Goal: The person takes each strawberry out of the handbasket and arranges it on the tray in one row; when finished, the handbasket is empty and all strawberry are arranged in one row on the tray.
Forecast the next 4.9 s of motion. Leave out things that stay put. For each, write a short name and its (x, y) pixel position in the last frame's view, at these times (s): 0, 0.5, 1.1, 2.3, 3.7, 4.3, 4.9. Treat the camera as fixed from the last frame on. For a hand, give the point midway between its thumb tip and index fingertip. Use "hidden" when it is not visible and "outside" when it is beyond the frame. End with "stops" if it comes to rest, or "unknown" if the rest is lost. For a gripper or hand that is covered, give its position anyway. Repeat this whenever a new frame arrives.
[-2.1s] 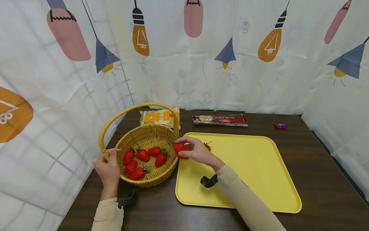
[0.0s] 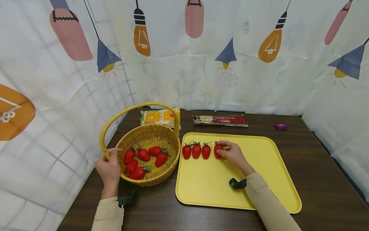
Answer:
right hand: (212, 148) (211, 149) (210, 150) (192, 141) (134, 160) (128, 174) (130, 181)

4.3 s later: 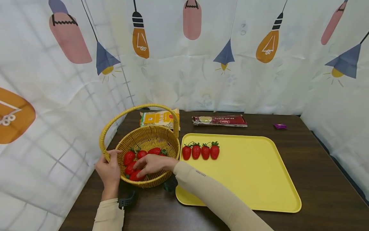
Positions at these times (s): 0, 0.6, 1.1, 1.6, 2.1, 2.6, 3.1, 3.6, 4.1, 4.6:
red strawberry: (137, 175) (137, 176) (138, 170) (143, 159) (162, 155) (181, 149) (200, 143) (218, 140) (231, 144) (230, 150)
right hand: (128, 176) (130, 182) (127, 177) (135, 162) (155, 155) (175, 145) (196, 141) (215, 136) (226, 140) (225, 145)

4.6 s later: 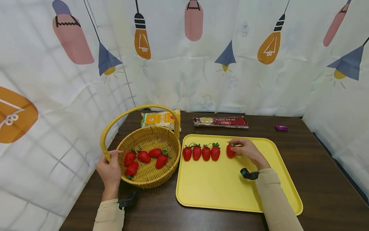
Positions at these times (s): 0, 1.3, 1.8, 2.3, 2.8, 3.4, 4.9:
right hand: (226, 146) (221, 149) (225, 146) (224, 137) (196, 141) (168, 146) (146, 165)

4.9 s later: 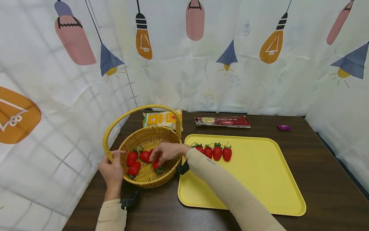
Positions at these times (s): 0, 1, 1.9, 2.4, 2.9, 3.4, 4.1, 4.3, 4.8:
red strawberry: (157, 165) (157, 168) (162, 155) (176, 150) (199, 149) (214, 147) (238, 143) (243, 144) (242, 149)
right hand: (148, 165) (147, 173) (151, 159) (166, 151) (189, 150) (208, 146) (231, 141) (235, 141) (235, 146)

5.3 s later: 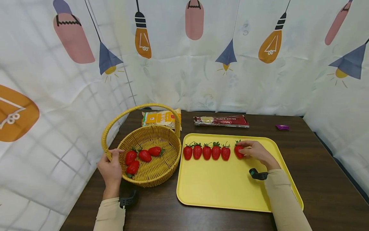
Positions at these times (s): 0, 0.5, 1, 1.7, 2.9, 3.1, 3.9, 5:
right hand: (233, 149) (231, 151) (231, 151) (223, 140) (144, 156) (139, 157) (126, 159) (126, 171)

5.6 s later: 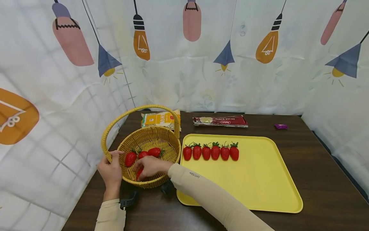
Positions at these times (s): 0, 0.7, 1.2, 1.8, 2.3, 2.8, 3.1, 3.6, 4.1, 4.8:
red strawberry: (140, 173) (148, 174) (149, 175) (164, 154) (187, 150) (208, 149) (220, 148) (241, 146) (247, 150) (246, 153)
right hand: (128, 178) (139, 176) (141, 180) (154, 158) (177, 150) (200, 148) (214, 146) (235, 143) (243, 148) (242, 150)

